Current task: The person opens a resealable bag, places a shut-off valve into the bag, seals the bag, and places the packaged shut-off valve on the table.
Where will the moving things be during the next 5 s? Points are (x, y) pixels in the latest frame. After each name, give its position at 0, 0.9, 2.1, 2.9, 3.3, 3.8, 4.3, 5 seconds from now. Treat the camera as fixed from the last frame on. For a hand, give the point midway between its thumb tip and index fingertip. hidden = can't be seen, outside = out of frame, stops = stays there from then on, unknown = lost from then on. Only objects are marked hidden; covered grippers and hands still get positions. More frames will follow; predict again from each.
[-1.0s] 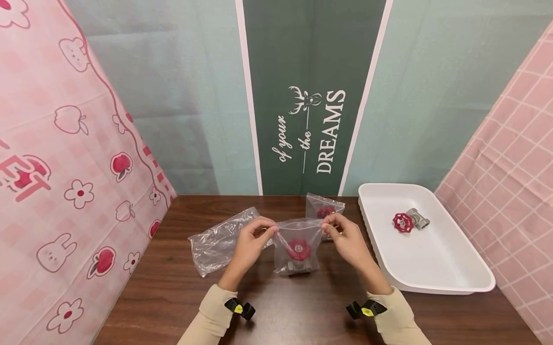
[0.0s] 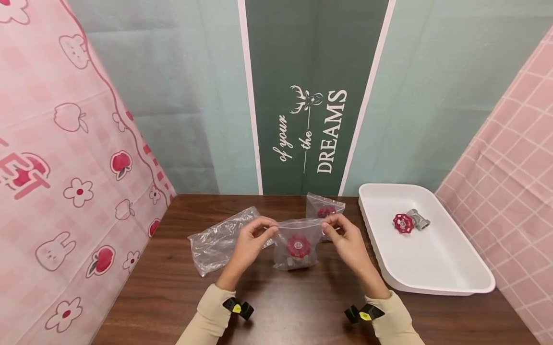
right hand: (330, 226) (315, 223) (292, 229) (290, 227) (291, 228) (291, 228) (292, 229) (300, 231)

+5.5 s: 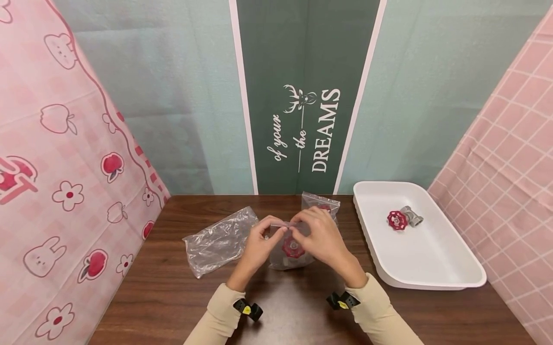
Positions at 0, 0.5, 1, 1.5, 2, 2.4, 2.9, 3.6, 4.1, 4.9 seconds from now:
right hand: (297, 229) (295, 229) (302, 229) (301, 230) (305, 230) (306, 231) (304, 231) (303, 233) (307, 233) (307, 235)

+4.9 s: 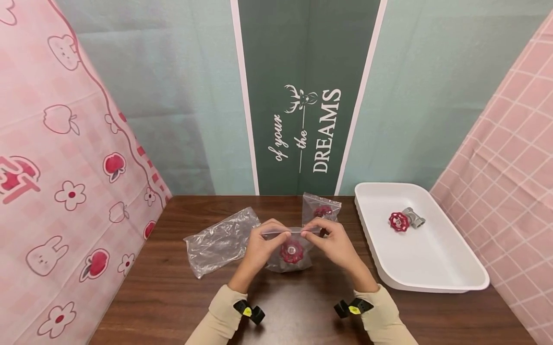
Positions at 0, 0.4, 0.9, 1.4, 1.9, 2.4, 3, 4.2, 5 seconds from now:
left hand: (296, 235) (295, 234) (294, 233) (293, 233) (292, 233) (293, 233) (294, 234) (291, 246) (291, 245)

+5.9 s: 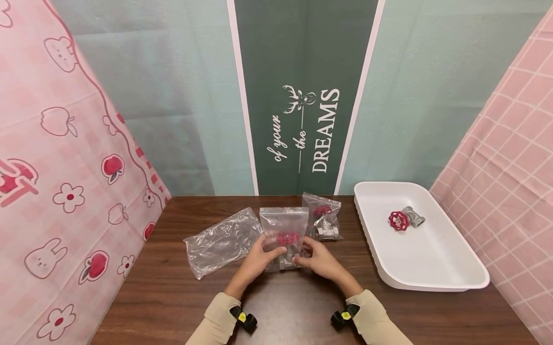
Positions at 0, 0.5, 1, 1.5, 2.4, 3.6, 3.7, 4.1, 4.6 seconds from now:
clear zip bag containing red-handled valve: (284, 240) (282, 234) (278, 227) (281, 223) (285, 218) stops
left hand: (288, 243) (287, 241) (281, 239) (280, 230) (285, 223) (283, 222) (283, 223) (278, 224) (266, 226)
right hand: (298, 255) (299, 249) (295, 242) (295, 238) (302, 231) stops

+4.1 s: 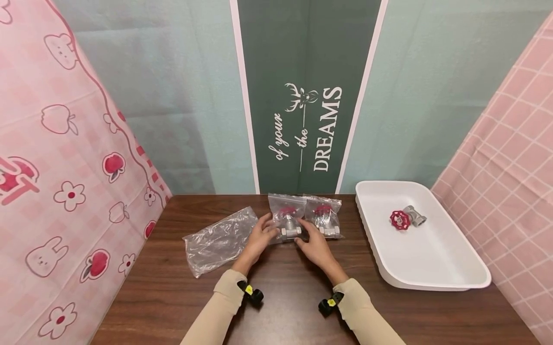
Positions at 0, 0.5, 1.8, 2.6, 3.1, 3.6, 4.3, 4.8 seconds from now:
empty clear zip bag: (221, 241) (221, 241) (227, 240) (230, 244) (230, 249) (236, 248) (259, 248) (275, 246)
left hand: (279, 223) (267, 225) (226, 221) (224, 226) (226, 230) (227, 230) (246, 234) (260, 234)
right hand: (303, 230) (306, 230) (269, 258) (263, 253) (263, 251) (268, 243) (291, 231) (306, 223)

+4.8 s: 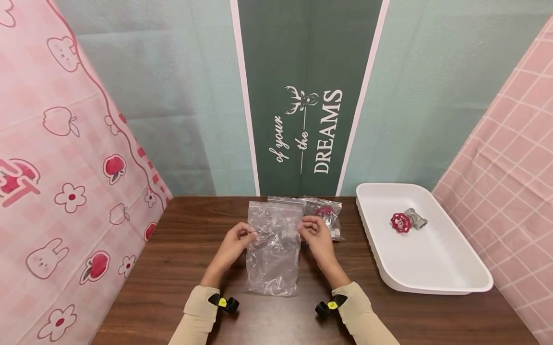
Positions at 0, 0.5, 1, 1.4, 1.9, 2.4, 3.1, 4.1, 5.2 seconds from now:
empty clear zip bag: (275, 248) (286, 250) (291, 247) (290, 247) (289, 250) (284, 261) (280, 267) (279, 275) (275, 268)
left hand: (260, 236) (270, 239) (275, 234) (274, 232) (272, 216) (284, 221) (292, 237) (298, 246) (283, 245)
right hand: (306, 225) (313, 224) (318, 223) (319, 224) (317, 226) (310, 236) (314, 229) (308, 242) (317, 242)

